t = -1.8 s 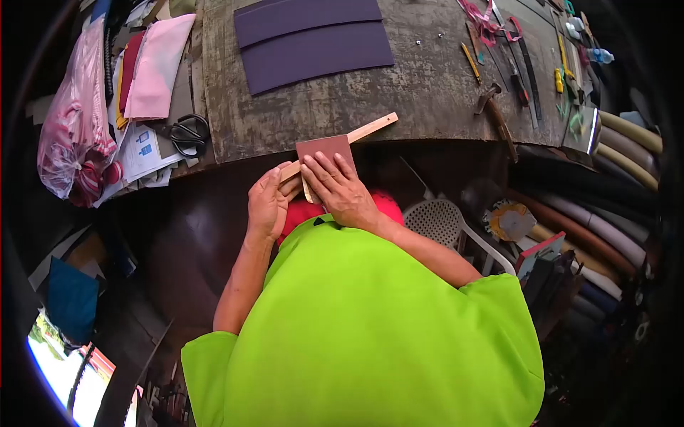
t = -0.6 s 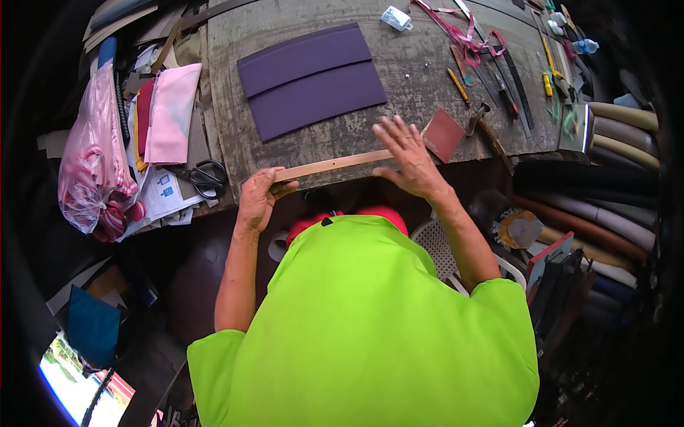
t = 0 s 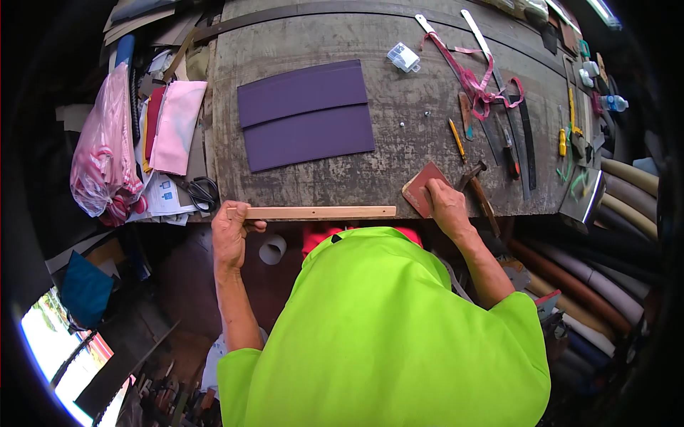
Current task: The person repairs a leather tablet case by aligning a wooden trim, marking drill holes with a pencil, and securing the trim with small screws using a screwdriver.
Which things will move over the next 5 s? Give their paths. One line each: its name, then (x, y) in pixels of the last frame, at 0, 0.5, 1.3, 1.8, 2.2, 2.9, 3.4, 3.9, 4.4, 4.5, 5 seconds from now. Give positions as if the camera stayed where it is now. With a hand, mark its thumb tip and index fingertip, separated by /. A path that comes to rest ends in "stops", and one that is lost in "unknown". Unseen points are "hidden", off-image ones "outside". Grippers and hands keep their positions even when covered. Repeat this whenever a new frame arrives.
wooden trim strip with holes: (314, 212) (321, 178) (291, 71) stops
left hand: (243, 201)/(248, 205) (254, 169)/(255, 172) (239, 88)/(232, 89) (244, 89)/(234, 87) (243, 89)/(236, 89) (241, 90)/(236, 93) (241, 88)/(235, 94) (241, 90)/(235, 91) (243, 90)/(236, 90) stops
right hand: (417, 197)/(422, 190) (385, 182)/(387, 176) (352, 57)/(358, 58) (356, 61)/(363, 61) (354, 62)/(362, 61) (357, 65)/(361, 62) (357, 62)/(361, 61) stops

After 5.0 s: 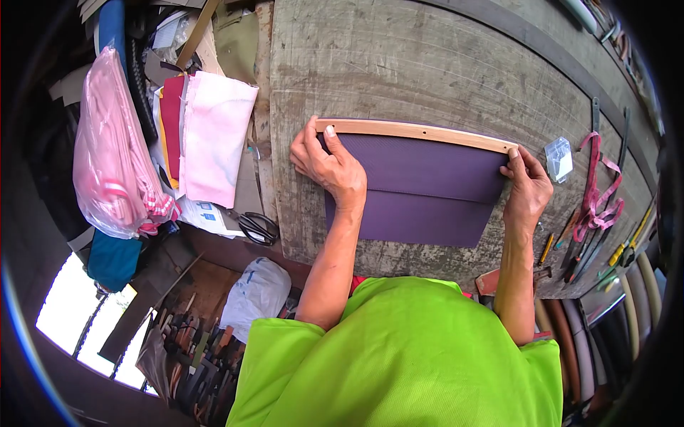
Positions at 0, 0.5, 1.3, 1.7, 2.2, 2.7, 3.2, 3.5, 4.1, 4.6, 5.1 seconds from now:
wooden trim strip with holes: (423, 132) (424, 133) (425, 134) (427, 135) (435, 137) (438, 136) (433, 133) (429, 133) (422, 131) stops
yellow pencil: (546, 249) (546, 249) (546, 249) (546, 249) (546, 249) (546, 249) (551, 244) (577, 243) (536, 165) (531, 165) (527, 163)
left hand: (331, 128)/(315, 117) (327, 129)/(314, 119) (422, 165)/(419, 136) (457, 183)/(452, 141) (457, 184)/(452, 137) (452, 185)/(446, 132) (450, 191)/(447, 134) (451, 192)/(453, 138) stops
right hand: (515, 149)/(516, 144) (515, 150)/(519, 141) (510, 155)/(513, 145) (514, 155)/(524, 129) (562, 250)/(582, 239) (552, 292)/(556, 287) (548, 254)/(563, 244) (582, 256)/(583, 229) (529, 166)/(526, 157) (520, 166)/(525, 156) (517, 164)/(523, 156)

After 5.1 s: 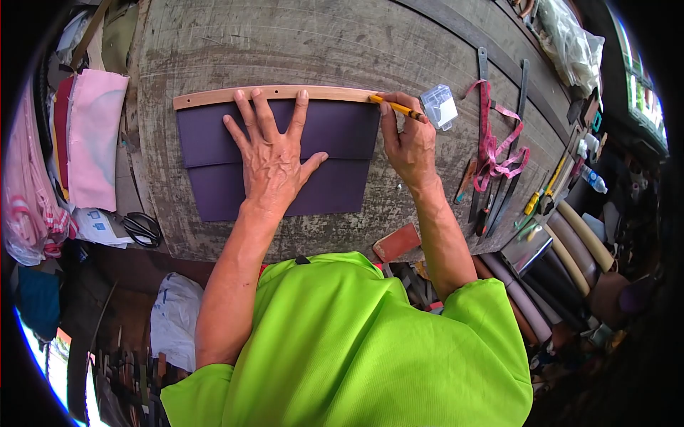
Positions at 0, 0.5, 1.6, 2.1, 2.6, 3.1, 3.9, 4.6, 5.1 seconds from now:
wooden trim strip with holes: (276, 92) (277, 93) (276, 92) (276, 91) (273, 91) (272, 92) (258, 92) (264, 93) (265, 95)
yellow pencil: (398, 108) (396, 105) (425, 122) (314, 95) (306, 95) (308, 90) (261, 93) (217, 91) (216, 88)
left hand: (320, 153)/(307, 92) (322, 153)/(308, 91) (321, 154)/(305, 93) (319, 153)/(297, 96) (318, 152)/(289, 93) (318, 155)/(280, 94) (314, 143)/(289, 93) (303, 138)/(300, 96) (306, 140)/(301, 95)
right hand: (383, 108)/(388, 98) (377, 102)/(384, 95) (399, 119)/(398, 107) (283, 102)/(287, 93) (272, 103)/(276, 90) (268, 98)/(274, 91) (198, 117)/(200, 104) (176, 110)/(180, 100) (176, 107)/(179, 101)

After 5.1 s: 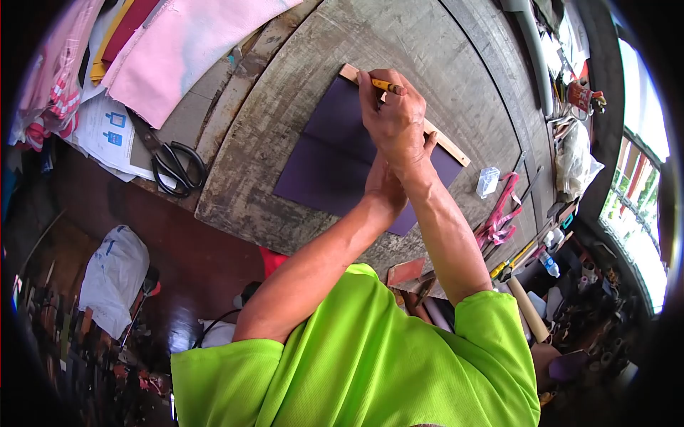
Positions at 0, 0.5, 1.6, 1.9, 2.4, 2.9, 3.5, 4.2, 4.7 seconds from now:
wooden trim strip with holes: (417, 121) (414, 120) (407, 113) (436, 84) (449, 90) stops
yellow pencil: (384, 85) (363, 83) (465, 145) (488, 135) (483, 182) (443, 155) (441, 151) (472, 191) (473, 187)
left hand: (413, 167)/(434, 135) (418, 175)/(437, 136) (416, 183)/(425, 140) (415, 186)/(424, 143) (416, 180)/(422, 146) (411, 173)/(424, 138) (412, 174)/(426, 136) unknown
right hand: (362, 78)/(370, 76) (363, 81)/(370, 84) (462, 157)/(459, 143) (483, 146)/(480, 131) (483, 178)/(481, 161) (436, 141)/(443, 136) (432, 139)/(441, 133) (470, 176)/(476, 171) (469, 173)/(477, 169)

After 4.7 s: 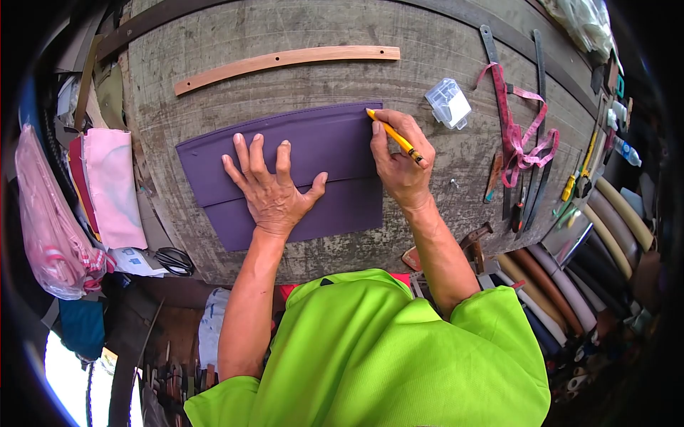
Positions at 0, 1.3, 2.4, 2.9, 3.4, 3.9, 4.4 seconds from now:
yellow pencil: (398, 138) (198, 151) (478, 172) (472, 198) stops
left hand: (323, 170)/(286, 140) (314, 172)/(276, 132) (321, 177)/(283, 148) (320, 176)/(285, 145) (308, 171)/(281, 141) (287, 178)/(260, 146) (317, 174)/(284, 144)
right hand: (376, 124)/(378, 114) (187, 162)/(181, 152) (467, 180)/(470, 184) (469, 210)/(481, 210) (543, 214)/(545, 214) (610, 126)/(610, 126) (613, 88)/(613, 85)

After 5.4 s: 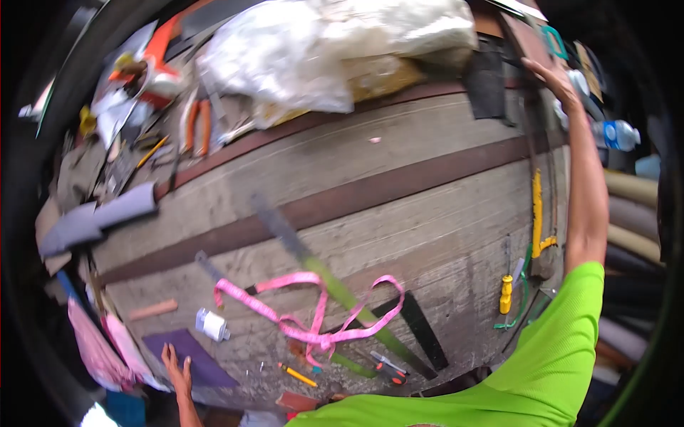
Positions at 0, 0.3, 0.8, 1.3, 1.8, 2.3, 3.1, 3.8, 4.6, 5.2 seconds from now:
purple leather tablet case: (188, 359) (188, 359) (188, 359) (188, 359) (195, 347) (189, 356) (176, 373) (172, 375) (173, 378) (178, 349)
thick reddish-brown board: (528, 51) (536, 154) (235, 415) (210, 420) (221, 411) (211, 405) (178, 346) (160, 332) stops
left hand: (188, 360)/(171, 344) (186, 359)/(171, 345) (178, 358)/(171, 353) (161, 352)/(149, 352) (166, 344)/(158, 339) (161, 353)/(155, 348) (155, 369)/(149, 366) (155, 368)/(149, 366) (155, 372)/(149, 369) (151, 347)/(144, 344)
right hand: (526, 61)/(532, 57) (547, 183)/(559, 159) outside/(285, 394) outside/(249, 414) outside/(255, 405) (221, 420)/(240, 401) (210, 366)/(168, 337) (177, 373)/(180, 366) (181, 378)/(186, 373) (185, 341)/(191, 335)

